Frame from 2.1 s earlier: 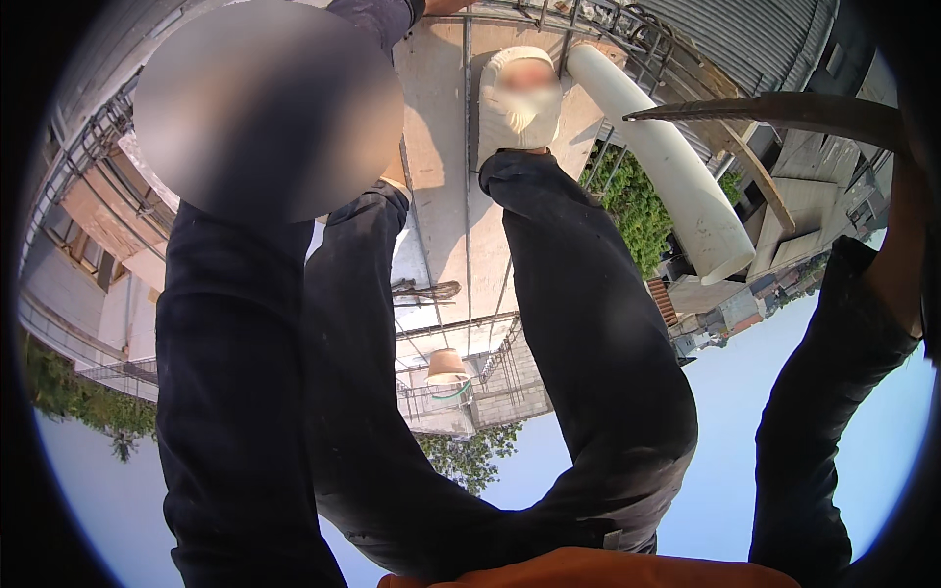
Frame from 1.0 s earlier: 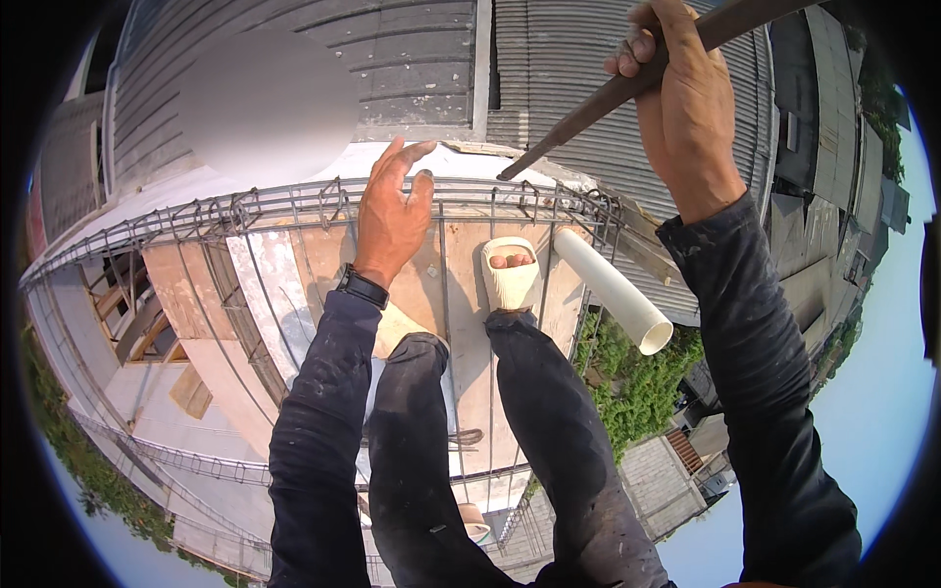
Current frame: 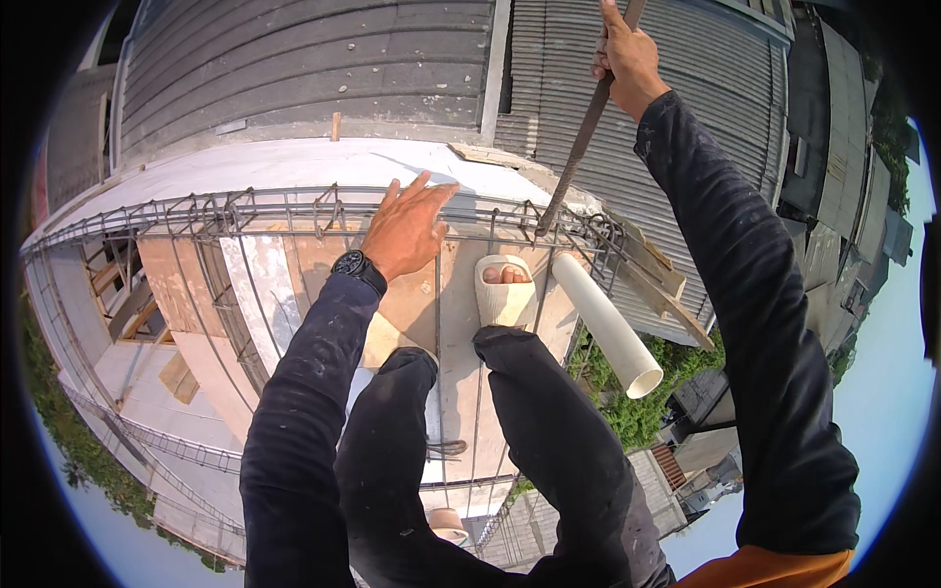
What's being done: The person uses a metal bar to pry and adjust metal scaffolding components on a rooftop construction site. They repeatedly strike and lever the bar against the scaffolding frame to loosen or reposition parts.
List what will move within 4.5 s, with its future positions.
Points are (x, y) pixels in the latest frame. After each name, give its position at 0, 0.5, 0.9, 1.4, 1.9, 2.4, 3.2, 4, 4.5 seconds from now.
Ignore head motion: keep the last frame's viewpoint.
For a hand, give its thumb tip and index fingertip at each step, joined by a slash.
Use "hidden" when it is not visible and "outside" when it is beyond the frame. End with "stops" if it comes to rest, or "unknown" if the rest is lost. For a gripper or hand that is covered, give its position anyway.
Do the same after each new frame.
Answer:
long rusty metal bar: (597, 103) (542, 101) (526, 91) (530, 94) (529, 102) (561, 205) (604, 495) (501, 418) (487, 436)
left hand: (438, 223)/(451, 184) (485, 223)/(491, 211) (485, 222)/(486, 215) (485, 211)/(493, 199) outside (832, 96)/(725, 31) (639, 513)/(615, 492) (506, 485)/(515, 477) (483, 490)/(504, 476)
right hand: (600, 5)/(600, 30) (538, 7)/(543, 28) outside/(520, 16) outside (529, 7)/(525, 24) (516, 127)/(519, 136) (577, 584)/(626, 491) (489, 498)/(500, 487) (458, 509)/(464, 504)

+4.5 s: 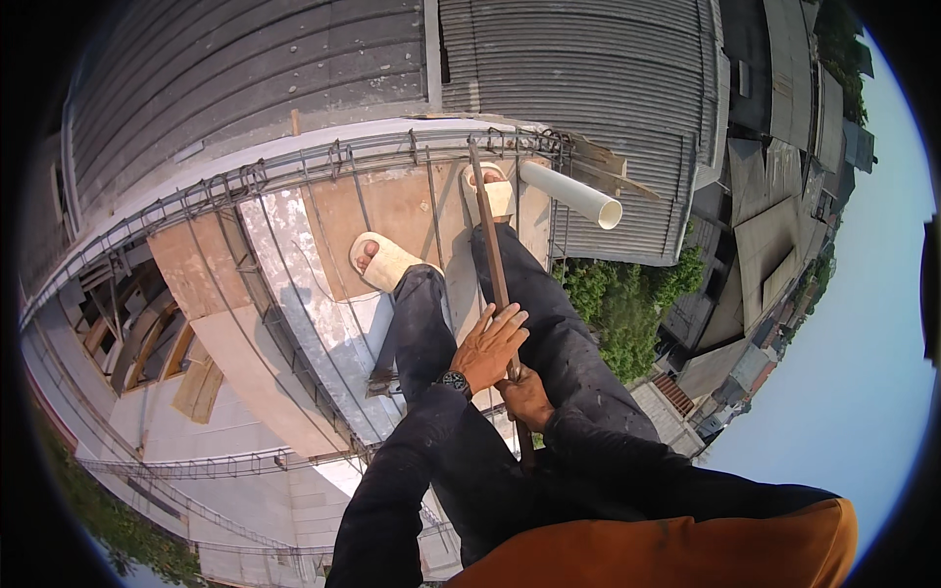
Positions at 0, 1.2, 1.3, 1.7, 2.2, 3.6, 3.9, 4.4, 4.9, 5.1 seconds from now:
long rusty metal bar: (501, 301) (536, 319) (540, 319) (606, 231) (620, 158) (393, 145) (399, 150) (284, 171) (279, 213) (279, 195)
left hand: (511, 349)/(524, 332) (542, 497)/(534, 498) (550, 518)/(539, 516) (511, 470)/(494, 442) (528, 450)/(507, 425) (542, 433)/(519, 413) (539, 429)/(515, 407) (531, 414)/(508, 388) (512, 404)/(496, 373) (504, 408)/(495, 379)
right hand: (495, 379)/(498, 375) (531, 344)/(528, 337) (536, 348)/(533, 342) (614, 255)/(614, 226) (636, 170)/(625, 157) (412, 149)/(403, 136) (406, 162)/(402, 146) (302, 182)/(320, 164) (291, 209)/(311, 196) (287, 185)/(307, 177)

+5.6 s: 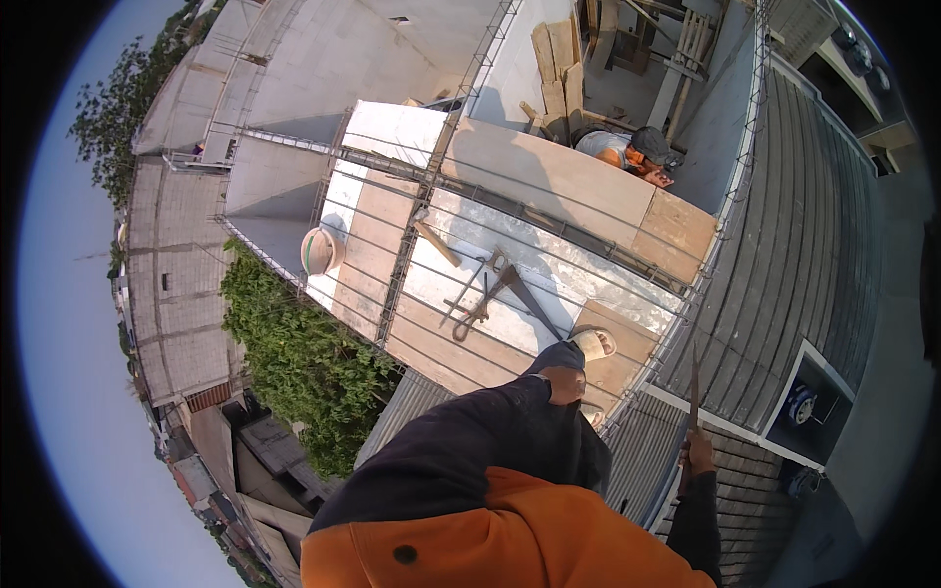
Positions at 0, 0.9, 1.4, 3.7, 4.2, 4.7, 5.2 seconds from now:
long rusty metal bar: (694, 419) (674, 438) (654, 472) (472, 365) (477, 362) (510, 381) (462, 338)
left hand: (581, 394)/(575, 389) (523, 384)/(522, 376) (487, 400)/(489, 392) (492, 366)/(499, 372) (493, 361)/(501, 369) (510, 367)/(516, 373) (502, 421)/(495, 416)
right hand: (691, 434)/(688, 432) (667, 454)/(669, 447) (645, 482)/(646, 477) (586, 304)/(590, 299) (581, 297)/(587, 289) (534, 398)/(545, 400) (461, 345)/(463, 330)

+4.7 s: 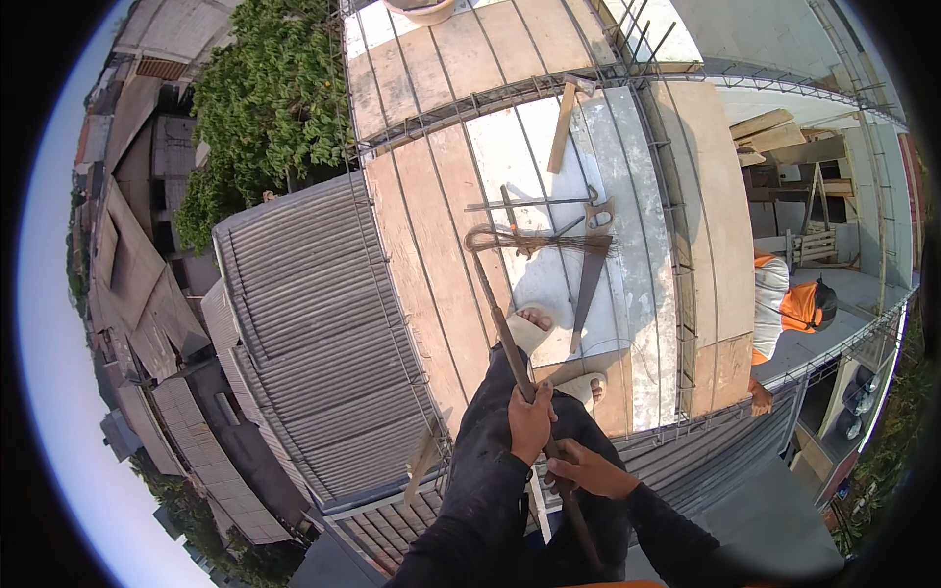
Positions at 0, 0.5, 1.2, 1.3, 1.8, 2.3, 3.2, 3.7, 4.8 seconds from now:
long rusty metal bar: (529, 394) (508, 272) (487, 247) (461, 245) (462, 241) (646, 310) (632, 59) (579, 28) (439, 245)
beige bucket with green handle: (422, 9) (422, 9) (422, 9) (422, 9) (422, 9) (422, 9) (422, 9) (422, 9) (527, 32)
left hand: (549, 382)/(544, 390) (481, 441)/(468, 418) (468, 410)/(463, 397) (468, 409)/(462, 396) (467, 398)/(463, 384) (343, 391)/(346, 381) (241, 5)/(251, 15) outside (534, 31)/(529, 44)
right hand: (554, 454)/(549, 453) (503, 282)/(515, 261) (475, 258)/(486, 237) (454, 252)/(464, 232) (448, 248)/(466, 234) (634, 344)/(643, 344) (621, 64)/(628, 86) (558, 13)/(576, 51) (392, 251)/(424, 269)

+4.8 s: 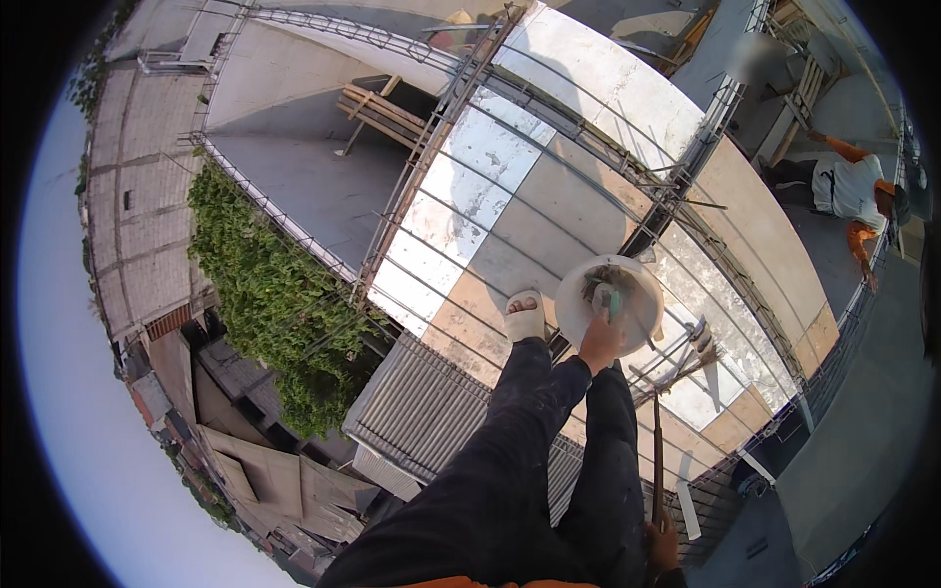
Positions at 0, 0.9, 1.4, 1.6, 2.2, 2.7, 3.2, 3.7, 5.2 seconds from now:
long rusty metal bar: (659, 500) (663, 514) (638, 483) (635, 477) (636, 483) (650, 514) (707, 508) (731, 405) (466, 57)
beige bucket with green handle: (609, 304) (643, 346) stops
left hand: (622, 315)/(620, 321) (643, 357)/(639, 357) (533, 349)/(531, 347) (428, 319)/(425, 315) (421, 375)/(420, 368) (418, 414)/(424, 413) (261, 383)/(280, 382) unknown
right hand: (648, 525)/(658, 511) (652, 526)/(666, 517) (625, 495)/(643, 481) (620, 489)/(635, 479) (619, 494)/(627, 486) (641, 538)/(645, 530) (694, 506)/(695, 508) (727, 434)/(733, 432) (472, 18)/(463, 54)

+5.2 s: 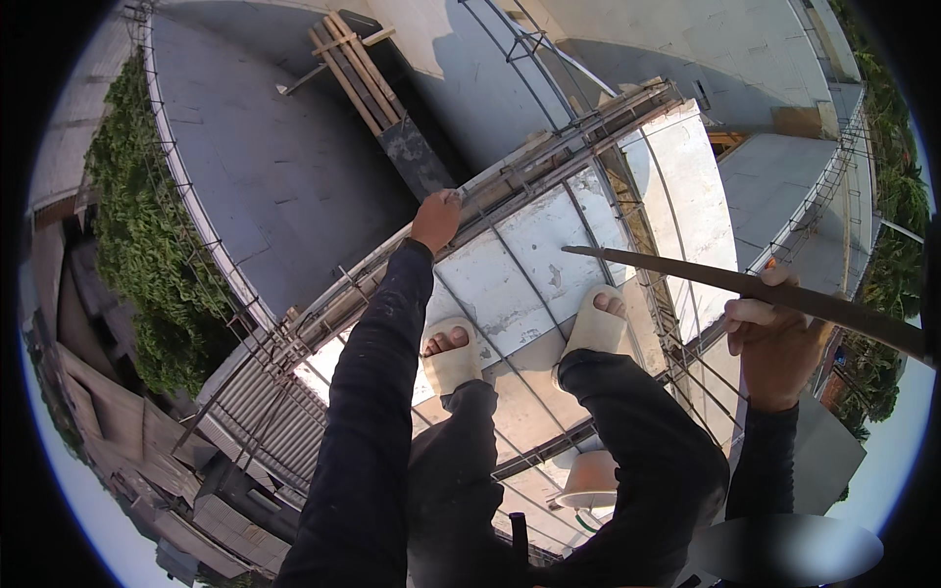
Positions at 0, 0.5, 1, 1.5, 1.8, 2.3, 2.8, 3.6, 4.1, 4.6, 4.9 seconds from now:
long rusty metal bar: (765, 291) (721, 231) (724, 203) (733, 134) (715, 118) (696, 159) (583, 38) (498, 26) (523, 35) (540, 124) (604, 237)
left hand: (459, 199)/(458, 199) (475, 189)/(482, 198) (473, 180)/(480, 191) (443, 176)/(439, 184) (436, 170)/(437, 184) (473, 197)/(479, 205) (481, 198)/(481, 203) stops
right hand: (833, 298)/(763, 278) (778, 225)/(757, 220) (778, 162)/(740, 180) (720, 180)/(682, 164) (696, 165)/(667, 146) (716, 123)/(677, 142) unknown

